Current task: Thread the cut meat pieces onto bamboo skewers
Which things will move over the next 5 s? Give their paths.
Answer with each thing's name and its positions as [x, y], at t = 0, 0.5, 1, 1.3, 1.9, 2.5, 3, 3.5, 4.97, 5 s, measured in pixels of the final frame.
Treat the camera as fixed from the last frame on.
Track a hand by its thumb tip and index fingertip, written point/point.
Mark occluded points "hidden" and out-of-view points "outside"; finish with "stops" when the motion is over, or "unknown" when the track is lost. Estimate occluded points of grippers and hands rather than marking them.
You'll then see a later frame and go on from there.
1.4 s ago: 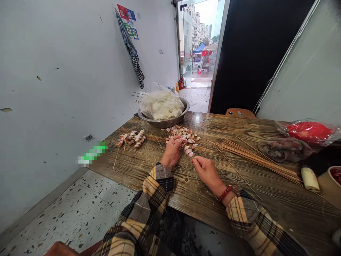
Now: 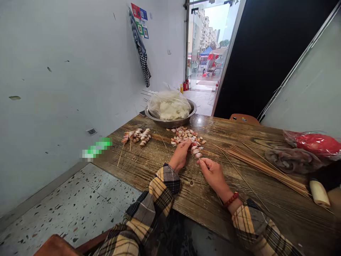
bamboo skewer loaded with meat: [197, 152] [198, 154] [198, 153] [200, 149] [215, 144] [208, 146] [208, 147] [208, 145] [198, 151] [198, 151]
pink-white meat piece: [194, 145] [195, 147] [196, 146] [198, 142] [214, 137] [207, 140] [206, 141] [208, 139] hidden hidden
pink-white meat piece: hidden hidden hidden hidden hidden hidden hidden [198, 144] [191, 140] [191, 140]
left hand: [192, 140]/[194, 145] [194, 141]/[196, 146] [197, 142]/[198, 147] [194, 139]/[199, 146] [192, 140]/[195, 144] [202, 151]/[204, 155] [197, 152]/[200, 153] [197, 149]/[199, 149] [190, 139]/[190, 139] [190, 139]/[189, 139]
right hand: [200, 162]/[196, 165] [202, 162]/[198, 167] [202, 161]/[198, 165] [204, 157]/[200, 162] [215, 152]/[212, 156] [211, 153]/[208, 158] [210, 155]/[207, 160] [211, 153]/[207, 158] [203, 160]/[199, 163] [202, 160]/[199, 163]

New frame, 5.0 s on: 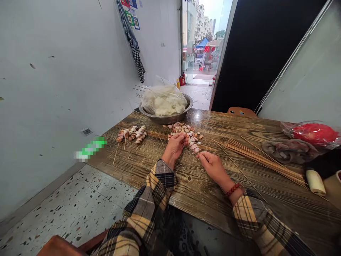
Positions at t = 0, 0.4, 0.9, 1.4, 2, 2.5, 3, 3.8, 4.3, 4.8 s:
left hand: [187, 134]/[186, 135] [187, 134]/[186, 136] [187, 134]/[186, 135] [187, 134]/[186, 135] [187, 134]/[186, 136] [189, 135]/[187, 137] [186, 132]/[189, 138] [190, 135]/[192, 140] unknown

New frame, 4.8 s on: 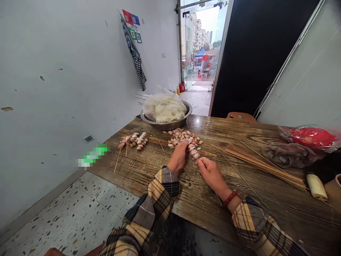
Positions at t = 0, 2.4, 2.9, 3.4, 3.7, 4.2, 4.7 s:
bamboo skewer loaded with meat: [194, 152] [134, 145] [134, 138] stops
right hand: [199, 161]/[196, 166] [135, 157]/[137, 165] [134, 162]/[139, 171] [208, 153]/[211, 157] [225, 155]/[227, 155] [223, 158]/[224, 159] [220, 155]/[219, 157]

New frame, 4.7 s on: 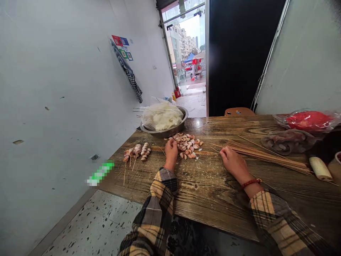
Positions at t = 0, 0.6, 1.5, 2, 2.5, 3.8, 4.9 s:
thin bamboo skewer: [218, 151] [216, 151] [214, 151] [215, 152] [215, 148] [219, 153] [209, 160]
left hand: [176, 143]/[175, 140] [178, 139]/[178, 138] [190, 146]/[190, 152] [199, 145]/[200, 142] [199, 142]/[202, 143] [231, 221]/[227, 205] [209, 155]/[209, 161]
right hand: [222, 153]/[222, 156] [219, 153]/[219, 156] [218, 153]/[218, 156] [217, 153]/[217, 156] [218, 150]/[217, 153] [221, 154]/[221, 156] [208, 162]/[204, 154]

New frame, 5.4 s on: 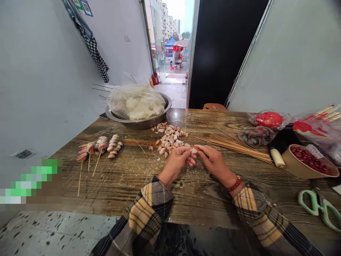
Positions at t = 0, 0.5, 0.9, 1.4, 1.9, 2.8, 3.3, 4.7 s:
thin bamboo skewer: [196, 149] [191, 154] [192, 150] [193, 152] [192, 151] [191, 148] stops
pale meat chunk: [194, 151] [189, 154] [188, 148] [190, 155] [189, 152] [183, 145] [184, 144] [186, 145]
left hand: [194, 151]/[195, 153] [193, 151]/[191, 154] [191, 149]/[189, 144] [194, 152]/[196, 149] [193, 152]/[194, 150] [185, 147]/[185, 141] [184, 144]/[185, 143] [187, 145]/[188, 144]
right hand: [198, 152]/[193, 148] [193, 159]/[188, 154] [195, 156]/[190, 151] [196, 156]/[189, 150] [195, 157]/[188, 149] [199, 154]/[192, 150] [199, 155]/[193, 151] [200, 157]/[193, 149]

